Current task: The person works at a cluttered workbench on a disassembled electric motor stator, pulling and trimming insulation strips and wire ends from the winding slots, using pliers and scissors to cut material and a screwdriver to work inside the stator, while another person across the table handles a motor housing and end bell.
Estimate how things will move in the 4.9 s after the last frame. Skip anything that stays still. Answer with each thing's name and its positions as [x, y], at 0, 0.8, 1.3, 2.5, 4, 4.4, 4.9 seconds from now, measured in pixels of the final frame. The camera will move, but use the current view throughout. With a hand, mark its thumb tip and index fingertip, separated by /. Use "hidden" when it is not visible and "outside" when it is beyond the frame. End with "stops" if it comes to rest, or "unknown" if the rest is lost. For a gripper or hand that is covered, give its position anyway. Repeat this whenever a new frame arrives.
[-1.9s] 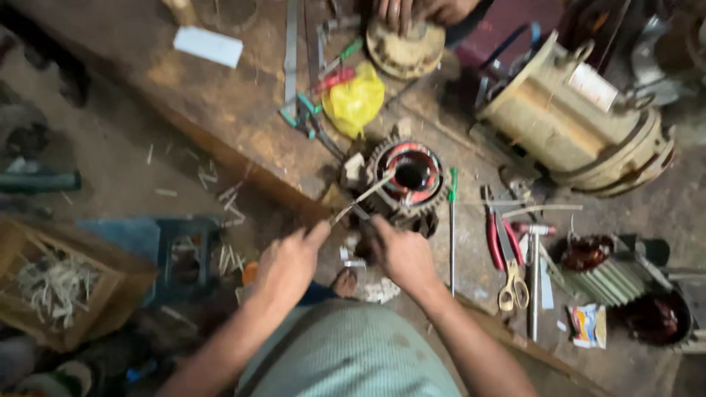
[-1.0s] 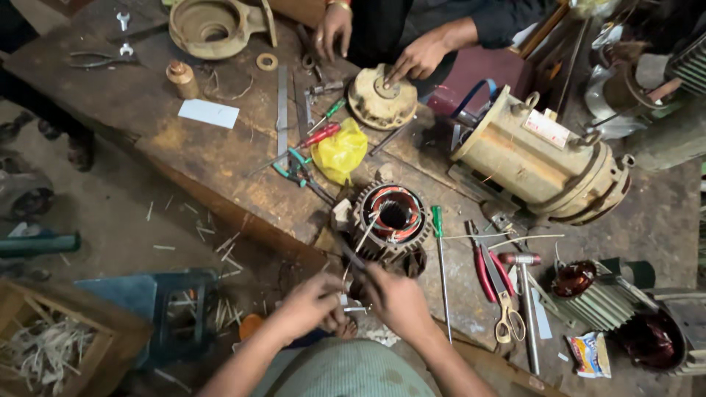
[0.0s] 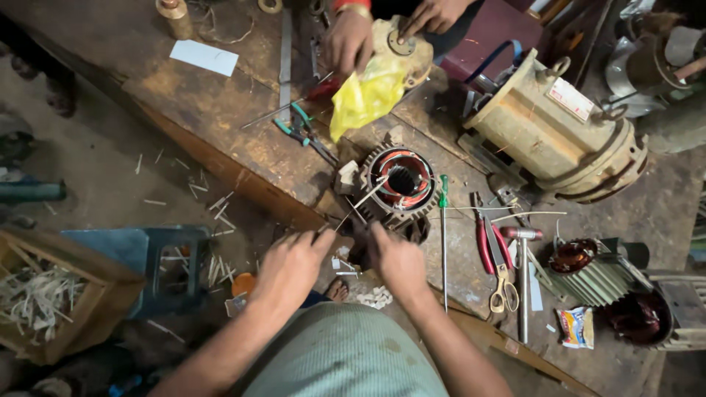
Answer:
flat metal scraping blade: [357, 215] [352, 223] [337, 237] [349, 202] [352, 234] [347, 243] [353, 219]
left hand: [310, 251]/[323, 234] [303, 247]/[314, 234] [300, 249]/[312, 238] [306, 248]/[315, 242] [304, 235]/[312, 231] [315, 247]/[320, 241] [301, 232]/[310, 223]
right hand: [369, 246]/[373, 233] [362, 249]/[366, 241] [348, 256]/[355, 252] [352, 223]/[355, 212] [356, 268]/[357, 247] [348, 272]/[351, 255] [350, 256]/[360, 240]

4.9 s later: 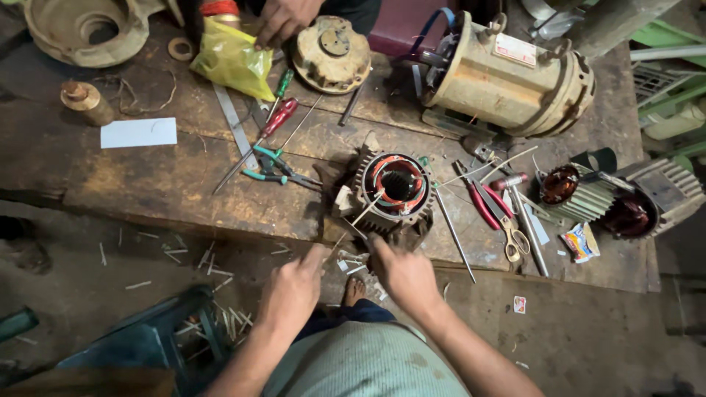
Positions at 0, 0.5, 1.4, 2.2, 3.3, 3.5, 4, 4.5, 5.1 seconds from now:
flat metal scraping blade: [357, 232] [361, 242] [341, 257] [359, 245] [375, 231] [358, 238] [337, 251] [371, 237] [347, 247]
left hand: [317, 267]/[321, 255] [318, 270]/[325, 260] [318, 273]/[325, 259] [317, 266]/[318, 257] [317, 265]/[323, 252] [307, 265]/[319, 250] [318, 263]/[317, 260] [347, 252]/[351, 247] [306, 268]/[323, 248]
right hand: [369, 267]/[371, 248] [370, 265]/[369, 253] [363, 275]/[365, 265] [360, 272]/[363, 255] [375, 262]/[379, 249] [361, 268]/[361, 251] [358, 274]/[359, 256] [382, 263]/[389, 246] [362, 268]/[361, 251]

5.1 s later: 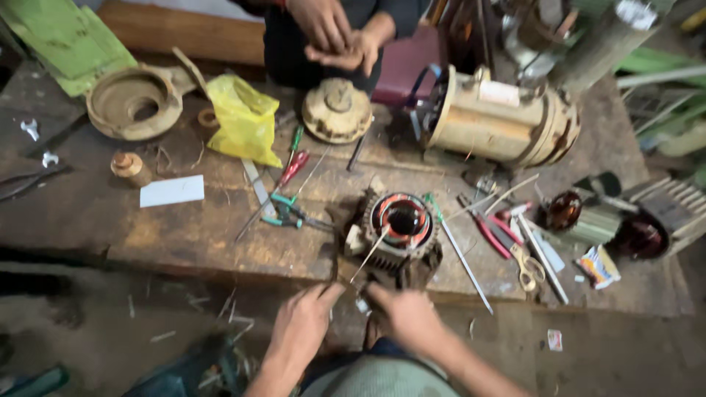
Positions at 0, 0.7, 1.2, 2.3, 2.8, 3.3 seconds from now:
flat metal scraping blade: [362, 286] [359, 288] [361, 287] [381, 279] hidden hidden
left hand: [323, 308]/[338, 287] [325, 301]/[336, 285] [335, 302]/[340, 292] [314, 308]/[304, 295] [374, 304]/[335, 275] [356, 243]/[317, 231]
right hand: [378, 305]/[376, 288] [375, 304]/[380, 289] [374, 311]/[376, 298] [394, 306]/[396, 297] [455, 242]/[452, 237] [431, 248]/[424, 227]

